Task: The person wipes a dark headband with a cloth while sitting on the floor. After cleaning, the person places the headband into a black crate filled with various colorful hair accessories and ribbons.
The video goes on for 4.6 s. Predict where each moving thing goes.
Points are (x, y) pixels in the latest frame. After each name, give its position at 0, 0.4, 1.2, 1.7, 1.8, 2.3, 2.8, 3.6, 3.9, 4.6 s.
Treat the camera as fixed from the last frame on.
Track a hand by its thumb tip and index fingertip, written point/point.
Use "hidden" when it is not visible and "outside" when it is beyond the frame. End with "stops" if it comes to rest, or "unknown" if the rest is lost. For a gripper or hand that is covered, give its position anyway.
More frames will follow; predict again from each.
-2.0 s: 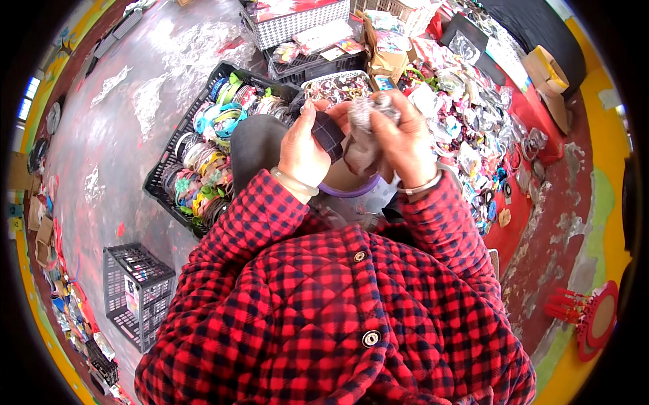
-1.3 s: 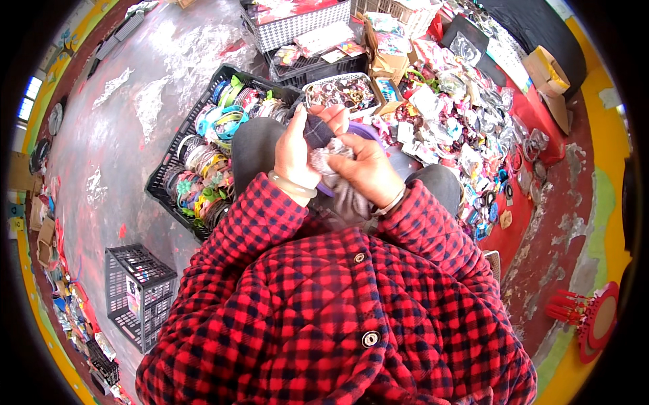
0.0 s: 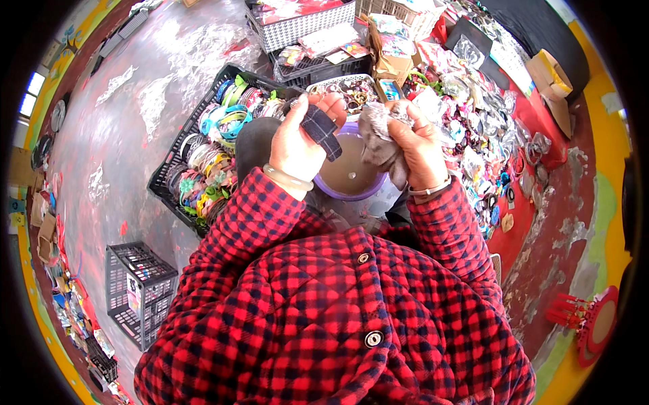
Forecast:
dark plaid headband: (318, 128) (326, 134) (314, 125) (319, 128) (313, 125) (301, 108) (301, 110) (322, 131) (321, 132) (359, 118)
grey wiping cloth: (379, 137) (331, 163) (371, 138) (353, 163) (361, 171) (333, 134) (336, 144) (354, 148) (339, 171) (388, 144)
left hand: (298, 99)/(318, 97) (319, 113)/(329, 114) (285, 96)/(314, 90) (297, 104)/(320, 101) (291, 99)/(316, 96) (311, 110)/(342, 109) (306, 113)/(337, 113) (296, 103)/(327, 102) (298, 105)/(328, 109) (368, 156)/(377, 136)
right hand: (388, 120)/(383, 109) (337, 158)/(338, 151) (376, 136)/(375, 124) (351, 163)/(347, 154) (361, 165)/(356, 153) (344, 145)/(336, 129) (340, 155)/(338, 145) (354, 140)/(352, 129) (333, 165)/(330, 162) (385, 150)/(385, 131)

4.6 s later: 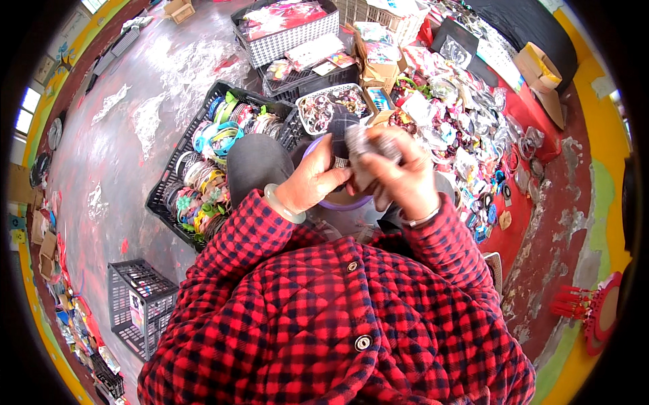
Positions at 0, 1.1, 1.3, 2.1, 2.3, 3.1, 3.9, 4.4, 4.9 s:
dark plaid headband: (341, 130) (341, 152) (373, 166) (300, 126) (294, 128) (291, 125) (298, 144) (317, 146) (322, 144)
grey wiping cloth: (368, 154) (361, 145) (384, 128) (327, 149) (327, 157) (339, 193) (328, 156) (330, 195) (343, 198)
left hand: (352, 166)/(360, 146) (361, 192)/(371, 174) (365, 201)/(377, 180) (313, 125)/(331, 128) (304, 129)/(321, 129) (300, 119)/(326, 124) (313, 126)/(342, 128) (293, 116)/(323, 128) (307, 119)/(326, 120)
right hand: (366, 160)/(365, 141) (361, 145)/(362, 139) (377, 125)/(380, 125) (330, 151)/(329, 131) (329, 163)/(332, 151) (334, 165)/(330, 162) (323, 164)/(336, 157) (316, 178)/(325, 179) (346, 158)/(331, 163)

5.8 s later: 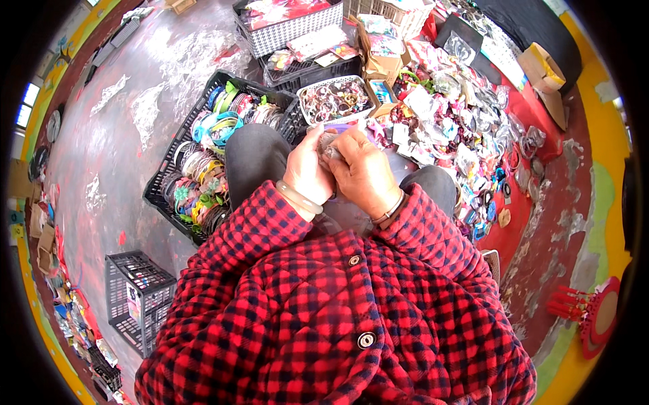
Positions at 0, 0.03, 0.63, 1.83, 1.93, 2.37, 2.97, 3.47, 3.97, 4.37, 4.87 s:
dark plaid headband: (300, 137) (300, 136) (307, 130) (321, 121) (289, 100) (298, 106) (320, 128) (304, 113) (302, 119) (285, 119) (259, 102)
grey wiping cloth: (329, 149) (329, 148) (361, 148) (355, 128) (336, 123) (343, 132) (373, 131) (313, 203) (362, 139) (342, 163) (368, 162)
left hand: (318, 122)/(342, 123) (317, 122)/(340, 124) (288, 99)/(310, 105) (302, 93)/(327, 92) (308, 94)/(334, 90) (318, 106)/(342, 100) (317, 108)/(333, 97) (260, 79)/(302, 72) (278, 88)/(305, 82) (248, 85)/(278, 78) (231, 113)/(258, 136)
right hand: (330, 160)/(334, 148) (330, 161)/(335, 150) (372, 132)/(367, 120) (366, 129)/(359, 108) (341, 140)/(341, 116) (344, 137)/(355, 127) (377, 115)/(378, 109) (312, 191)/(311, 180) (370, 135)/(366, 116) (350, 159)/(348, 145) (383, 138)/(368, 128)

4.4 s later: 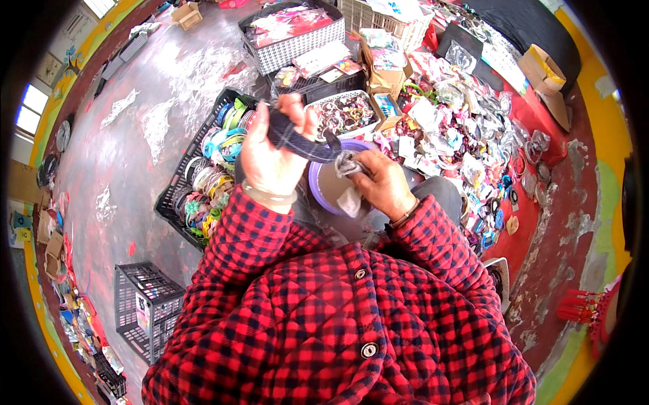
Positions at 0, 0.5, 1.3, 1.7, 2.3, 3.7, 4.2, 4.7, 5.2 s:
dark plaid headband: (292, 137) (267, 120) (328, 154) (328, 136) (357, 199) (349, 201) (339, 169) (343, 198) (343, 201)
grey wiping cloth: (348, 177) (372, 176) (377, 186) (398, 152) (363, 161) (347, 168) (397, 153) (342, 170) (344, 174)
left hand: (257, 104)/(285, 98) (242, 131)/(267, 153) (324, 142)/(337, 135) (317, 129)/(330, 131) (354, 148)/(370, 144) (339, 147)/(353, 152) (334, 141)/(346, 151) (343, 155)/(355, 158) (337, 149)/(354, 153)
right hand: (356, 173)/(354, 160) (386, 152)/(372, 143) (382, 153)/(373, 154) (411, 141)/(405, 129) (371, 154)/(373, 138) (357, 172)/(352, 157) (417, 121)/(410, 118) (356, 182)/(348, 158) (353, 182)/(351, 161)

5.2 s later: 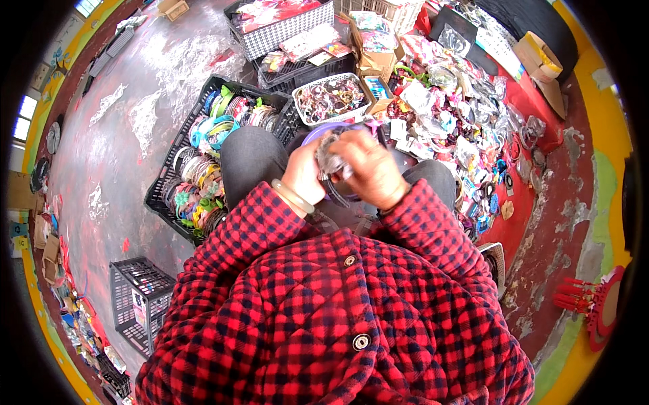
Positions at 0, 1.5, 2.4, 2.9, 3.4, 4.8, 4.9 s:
dark plaid headband: (331, 186) (323, 159) (328, 189) (329, 188) (331, 188) (352, 126) (352, 123)
grey wiping cloth: (331, 158) (368, 136) (334, 159) (327, 170) (325, 175) (408, 141) (407, 139)
left hand: (324, 132)/(341, 135) (323, 132)/(335, 142) (329, 134)/(343, 139) (322, 132)/(338, 135) (323, 135)/(339, 138) (345, 157)/(347, 136) (341, 154)/(344, 136)
right hand: (340, 166)/(337, 144) (374, 130)/(373, 115) (346, 158)/(336, 143) (339, 170)/(330, 158) (340, 171)/(331, 158) (418, 120)/(420, 113) (414, 123)/(417, 116)

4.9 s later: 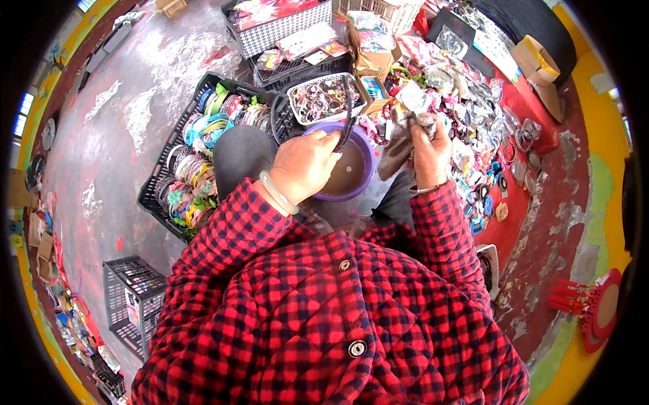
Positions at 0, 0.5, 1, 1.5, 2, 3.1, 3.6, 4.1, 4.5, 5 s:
dark plaid headband: (349, 124) (355, 112) (320, 137) (332, 158) (329, 133) (327, 182) (310, 150) (289, 142) (288, 142) (306, 135)
grey wiping cloth: (404, 141) (385, 132) (395, 140) (358, 138) (338, 154) (331, 162) (392, 134) (367, 179) (342, 177) (348, 167)
left hand: (337, 155)/(340, 137) (342, 168)/(343, 153) (312, 123)/(327, 127) (324, 129)/(341, 130) (317, 126)/(331, 128) (320, 132)/(334, 140) (305, 122)/(317, 139) (276, 111)/(294, 117) (266, 107)/(295, 114) (306, 133)/(312, 115)
right hand: (411, 125)/(414, 118) (396, 118)/(401, 108) (410, 120)/(410, 110) (354, 122)/(360, 112) (333, 161)/(331, 147) (339, 165)/(335, 148) (388, 119)/(388, 112) (364, 180)/(352, 169) (357, 176)/(339, 166) (357, 164)/(352, 156)

